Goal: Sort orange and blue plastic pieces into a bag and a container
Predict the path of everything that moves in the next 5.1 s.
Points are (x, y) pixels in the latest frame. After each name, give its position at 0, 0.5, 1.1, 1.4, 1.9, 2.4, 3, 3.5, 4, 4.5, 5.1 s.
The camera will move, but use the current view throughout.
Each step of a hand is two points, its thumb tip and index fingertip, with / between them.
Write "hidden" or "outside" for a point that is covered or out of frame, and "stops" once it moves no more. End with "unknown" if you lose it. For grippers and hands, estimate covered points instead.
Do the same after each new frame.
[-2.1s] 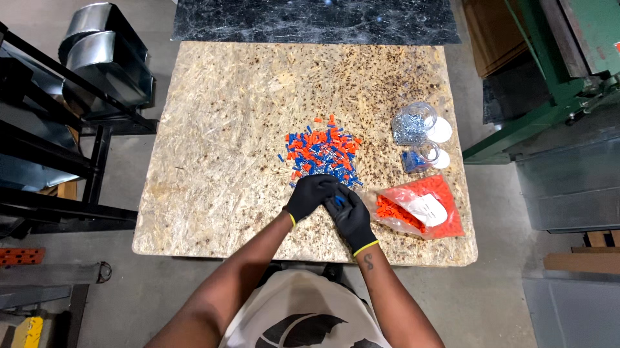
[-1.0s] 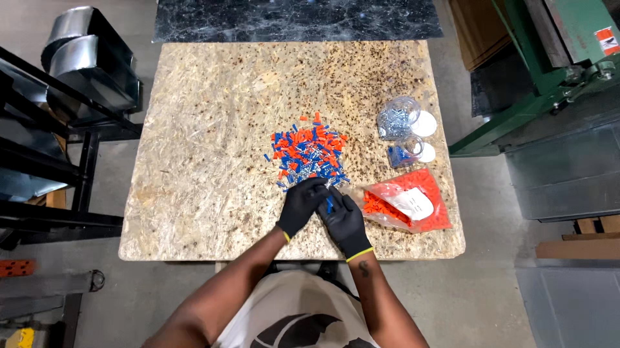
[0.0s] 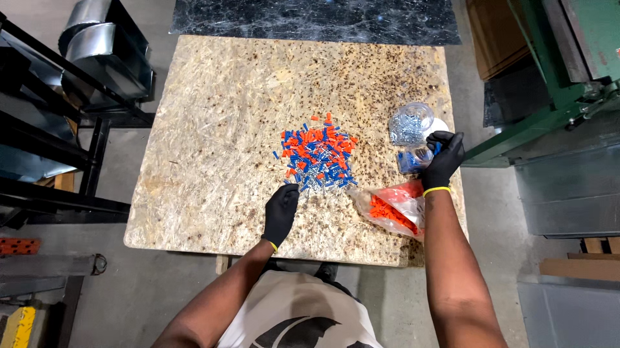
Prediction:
left hand: (295, 193)/(296, 184) (300, 191)/(301, 184) (305, 185)/(305, 182) (305, 182)/(303, 175) (276, 186)/(281, 177) (293, 191)/(291, 192) (286, 185)/(287, 182) (309, 177)/(313, 169) (304, 174)/(308, 171) (325, 184)/(325, 171) (324, 182)/(326, 175)
right hand: (462, 132)/(435, 134) (426, 142)/(417, 140) (329, 192)/(324, 188) (325, 192)/(320, 189) (333, 196)/(322, 190) (327, 201)/(314, 197) (326, 203)/(313, 198) (332, 203)/(320, 197) (331, 202)/(320, 196) (338, 202)/(327, 194) (343, 203)/(332, 195)

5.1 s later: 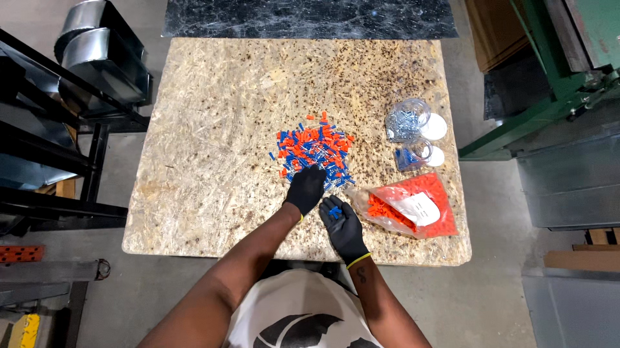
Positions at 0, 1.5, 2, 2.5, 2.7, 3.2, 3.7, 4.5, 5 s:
handful of blue plastic pieces: (335, 213) (432, 150) hidden hidden hidden hidden hidden hidden hidden
left hand: (323, 182)/(325, 175) (305, 205)/(309, 197) (298, 202)/(299, 189) (300, 207)/(302, 194) (300, 208)/(302, 196) (304, 205)/(305, 193) (284, 197)/(286, 180) (271, 203)/(273, 188) (271, 202)/(275, 189)
right hand: (343, 202)/(332, 195) (451, 133)/(436, 130) (368, 194)/(361, 189) (403, 187)/(413, 184) (407, 190)/(412, 187) (422, 152)/(424, 144) (308, 210)/(311, 193) (293, 197)/(292, 193) (300, 198)/(299, 196)

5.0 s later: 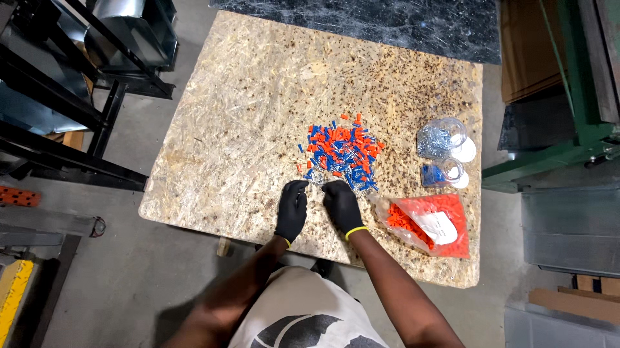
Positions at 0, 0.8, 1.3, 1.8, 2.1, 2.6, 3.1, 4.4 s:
pinch of small silver screws: (324, 188) (422, 161) (464, 140) hidden hidden hidden hidden hidden
pinch of small silver screws: hidden hidden hidden hidden hidden (322, 181) (310, 178) (338, 186)
left hand: (301, 192)/(307, 181) (307, 192)/(311, 183) (308, 193)/(312, 184) (308, 192)/(312, 184) (308, 192)/(309, 179) (308, 185)/(316, 168) (298, 179)/(305, 163) (303, 180)/(311, 174)
right hand: (326, 193)/(325, 192) (429, 155)/(424, 151) (451, 138)/(459, 130) (435, 134)/(443, 126) (339, 194)/(346, 179) (326, 198)/(331, 180) (309, 189)/(312, 176) (335, 186)/(337, 183)

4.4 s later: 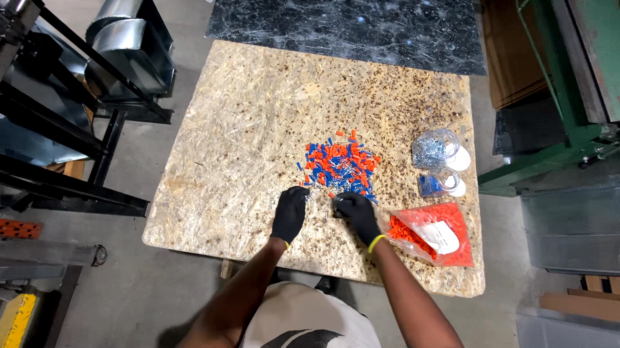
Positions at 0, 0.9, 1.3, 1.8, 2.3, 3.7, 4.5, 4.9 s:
pinch of small silver screws: (336, 200) (453, 148) hidden hidden hidden hidden hidden hidden
pinch of small silver screws: hidden hidden hidden hidden hidden (324, 190) (324, 218) (317, 219)
left hand: (302, 196)/(309, 191) (308, 196)/(310, 190) (307, 196)/(309, 190) (305, 197)/(307, 191) (306, 200)/(310, 189) (313, 202)/(322, 187) (322, 219)/(325, 209) (306, 214)/(311, 204)
right hand: (334, 201)/(335, 198) (457, 139)/(459, 137) (410, 155)/(411, 155) (333, 205)/(335, 193) (334, 203)/(334, 196) (335, 202)/(331, 189) (332, 222)/(329, 212) (316, 228)/(321, 211)

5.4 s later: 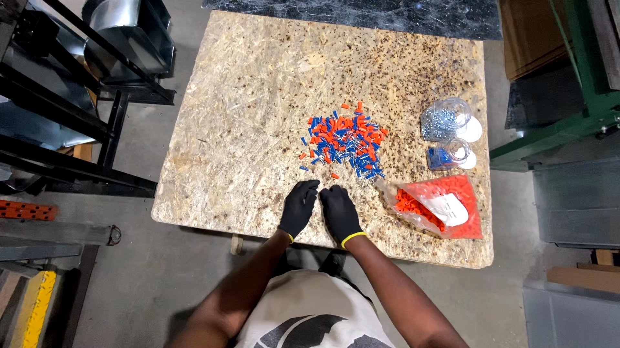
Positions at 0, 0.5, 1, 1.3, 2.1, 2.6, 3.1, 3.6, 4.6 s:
pinch of small silver screws: (321, 193) (343, 189) (439, 140) (464, 113) hidden hidden hidden hidden hidden
handful of orange plastic pieces: hidden hidden hidden hidden hidden (334, 195) (342, 202) (346, 199) (349, 200)
left hand: (312, 189)/(319, 180) (312, 189)/(317, 180) (314, 190)/(320, 181) (315, 189)/(320, 180) (318, 189)/(321, 181) (321, 177)/(323, 167) (333, 164)/(335, 159) (328, 157)/(331, 144) (337, 161)/(334, 154)
right hand: (325, 202)/(324, 201) (339, 192)/(340, 184) (445, 140)/(445, 128) (459, 116)/(463, 106) (353, 164)/(352, 159) (334, 192)/(328, 189) (352, 191)/(340, 186) (358, 190)/(346, 182) (364, 191)/(349, 184)

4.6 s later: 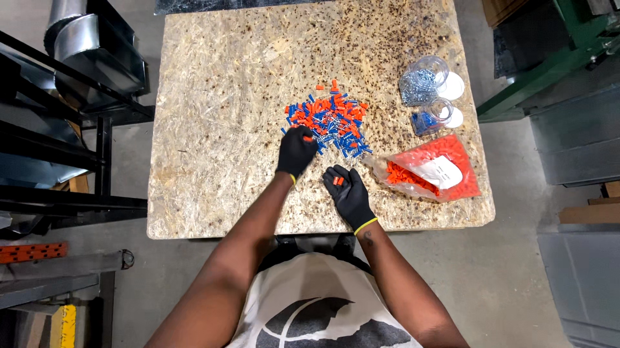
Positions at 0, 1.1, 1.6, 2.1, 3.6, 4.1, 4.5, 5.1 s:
handful of orange plastic pieces: (338, 181) (341, 173) (345, 177) (391, 189) hidden hidden hidden hidden
left hand: (318, 144)/(313, 137) (347, 174)/(349, 164) (345, 159)/(343, 156) (355, 160)/(351, 157) (338, 128)/(341, 124) (317, 165)/(320, 158) (338, 157)/(343, 148) (356, 156)/(361, 143)
right hand: (351, 169)/(336, 164) (357, 167)/(343, 161) (368, 173)/(345, 162) (415, 185)/(393, 175) (370, 187)/(363, 178) (364, 153)/(359, 140) (358, 155)/(358, 149) (358, 162)/(363, 157)

